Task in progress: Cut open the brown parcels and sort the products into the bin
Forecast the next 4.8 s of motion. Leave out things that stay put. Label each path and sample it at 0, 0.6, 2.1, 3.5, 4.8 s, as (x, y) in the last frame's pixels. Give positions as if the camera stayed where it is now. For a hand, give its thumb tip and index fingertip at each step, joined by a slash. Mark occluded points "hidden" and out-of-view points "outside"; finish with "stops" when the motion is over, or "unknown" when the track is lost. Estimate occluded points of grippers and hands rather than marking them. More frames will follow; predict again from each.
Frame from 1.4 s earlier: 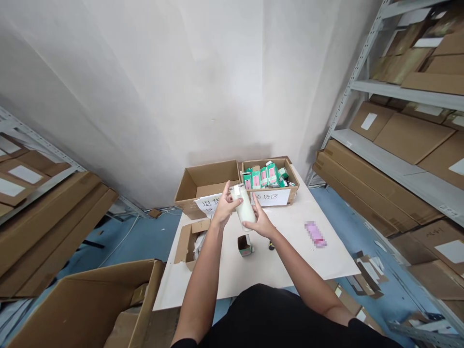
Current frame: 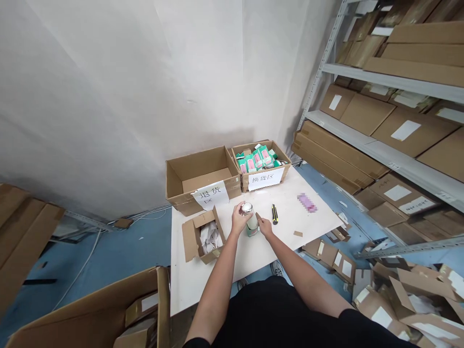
pale green bottle: (249, 217) (253, 227) hidden hidden hidden
green and pink product carton: (253, 230) (254, 229) (279, 141) (281, 152) (281, 152)
brown box with white packing: (206, 237) (206, 237) (206, 237) (217, 235) outside
left hand: (252, 213)/(245, 202) (255, 230)/(254, 221) (282, 139)/(277, 133) (211, 257)/(215, 257) outside
right hand: (258, 218)/(259, 225) (259, 219)/(258, 227) (285, 138)/(285, 136) (229, 251)/(228, 250) outside

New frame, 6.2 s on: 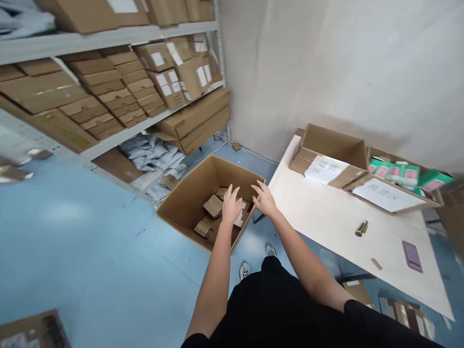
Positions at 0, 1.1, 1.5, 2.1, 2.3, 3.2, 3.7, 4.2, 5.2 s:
taped brown parcel with white label: (213, 206) (215, 203) (216, 202) (207, 197) (213, 187) (334, 198) (345, 197) (332, 195) (335, 195)
yellow and black utility knife: (362, 228) (362, 228) (362, 228) (362, 228) (362, 228) (362, 228) (362, 228) (362, 228) (351, 191)
left hand: (240, 198)/(240, 187) (221, 214)/(212, 211) (221, 213)/(212, 210) (210, 209)/(205, 204) (209, 200)/(209, 195) (325, 203)/(317, 195) (338, 207)/(328, 192) (330, 203)/(326, 186) (330, 208)/(326, 188)
right hand: (255, 196)/(251, 185) (227, 204)/(221, 198) (227, 206)/(222, 197) (221, 196)/(215, 193) (226, 187)/(221, 186) (345, 216)/(347, 209) (351, 214)/(352, 206) (370, 219)/(374, 209) (352, 196)/(353, 193)

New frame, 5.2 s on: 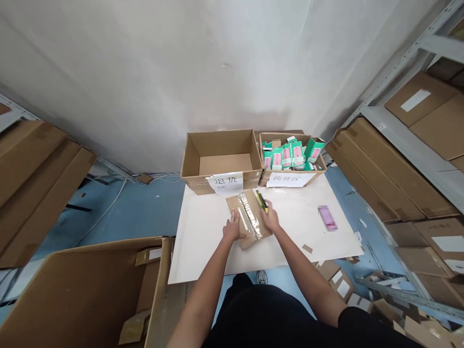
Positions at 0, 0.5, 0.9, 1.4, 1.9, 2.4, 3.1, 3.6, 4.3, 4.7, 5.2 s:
taped brown parcel with white label: (249, 217) (245, 218) (244, 220) (245, 218) (246, 218) (247, 215) (260, 218) (260, 217) (260, 220) stops
yellow and black utility knife: (262, 201) (247, 205) (247, 203) (253, 220) (268, 228) (271, 212) (281, 207) (279, 210) (281, 219) (280, 211) (284, 222)
left hand: (249, 239)/(239, 211) (249, 239)/(239, 211) (249, 239)/(239, 212) (248, 237)/(239, 211) (248, 236)/(238, 211) (251, 232)/(238, 214) (267, 233)/(256, 218) (264, 231)/(254, 218) (264, 233)/(254, 219) (264, 233)/(255, 220) (266, 234)/(257, 222)
right hand: (263, 209)/(264, 202) (247, 214)/(248, 205) (245, 212)/(246, 202) (249, 235)/(251, 221) (269, 242)/(268, 229) (267, 223)/(278, 212) (293, 214)/(289, 206) (291, 218)/(287, 212) (296, 229)/(291, 223) (295, 222)/(291, 214) (299, 233)/(294, 224)

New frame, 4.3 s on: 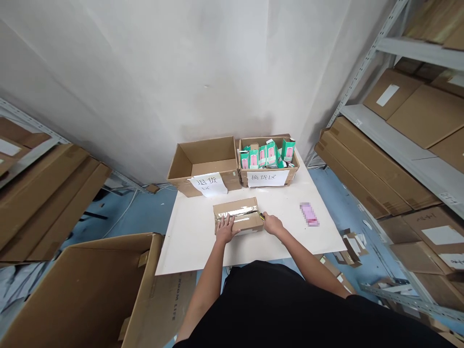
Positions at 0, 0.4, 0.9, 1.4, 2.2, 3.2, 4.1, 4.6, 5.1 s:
taped brown parcel with white label: (238, 217) (238, 216) (239, 218) (247, 216) (239, 216) (244, 218) stops
yellow and black utility knife: (262, 217) (261, 209) (265, 219) (273, 200) (254, 197) (267, 202) (274, 216) (280, 221) (280, 225)
left hand: (240, 228)/(233, 216) (240, 228)/(234, 217) (241, 229)/(235, 219) (255, 232)/(249, 223) (241, 238)/(235, 229) (247, 230)/(240, 219) stops
right hand: (266, 222)/(263, 217) (265, 215)/(263, 209) (269, 226)/(267, 218) (262, 212)/(273, 200) (253, 206)/(256, 193) (270, 208)/(268, 200) (279, 221)/(275, 215) (284, 225)/(280, 219) (283, 230)/(281, 223)

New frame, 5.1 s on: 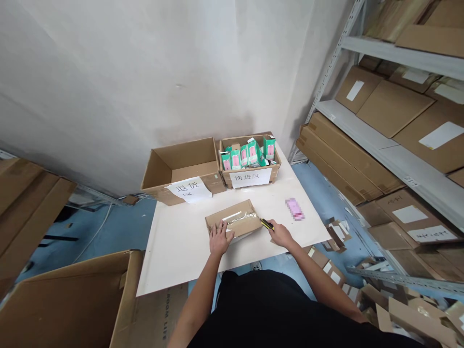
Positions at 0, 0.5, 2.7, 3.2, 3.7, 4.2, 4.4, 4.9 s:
taped brown parcel with white label: (233, 221) (249, 218) (238, 209) (239, 212) (239, 210) (237, 210) (233, 211) (233, 215)
yellow and black utility knife: (267, 224) (264, 215) (245, 210) (228, 197) (242, 211) (263, 214) (254, 208) (258, 200)
left hand: (232, 232)/(226, 221) (255, 233)/(248, 225) (239, 218)/(228, 203) (242, 225)/(230, 205) (240, 224)/(229, 205) (238, 223)/(228, 205) (238, 223)/(224, 210) (234, 226)/(225, 217)
right hand: (270, 230)/(267, 223) (259, 223)/(264, 220) (239, 213)/(242, 209) (230, 201)/(231, 198) (239, 217)/(240, 212) (261, 217)/(264, 216) (249, 214)/(254, 208) (260, 203)/(259, 197)

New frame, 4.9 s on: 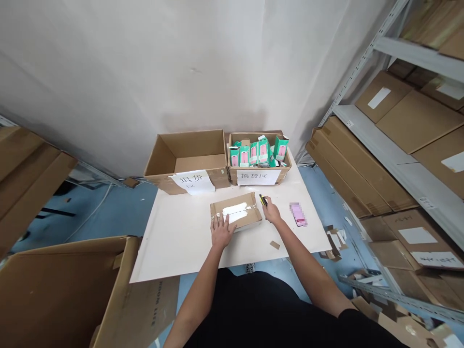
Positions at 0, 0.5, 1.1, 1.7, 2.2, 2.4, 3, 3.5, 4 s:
taped brown parcel with white label: (236, 214) (235, 213) (236, 213) (235, 218) (228, 213) (228, 215) (228, 220) stops
yellow and black utility knife: (263, 201) (256, 205) (264, 220) (253, 206) (250, 199) (255, 206) (256, 205) (252, 212) (260, 221)
left hand: (235, 224)/(227, 214) (238, 225)/(227, 213) (239, 225)/(228, 214) (225, 224)/(221, 214) (233, 234)/(228, 229) (223, 229)/(225, 214) (237, 232)/(229, 218) stops
right hand: (265, 205)/(264, 198) (260, 216)/(257, 207) (262, 224)/(268, 215) (247, 215)/(254, 201) (247, 209)/(250, 195) (249, 214)/(256, 202) (258, 209)/(257, 200) (253, 224)/(250, 216) (261, 223)/(258, 214)

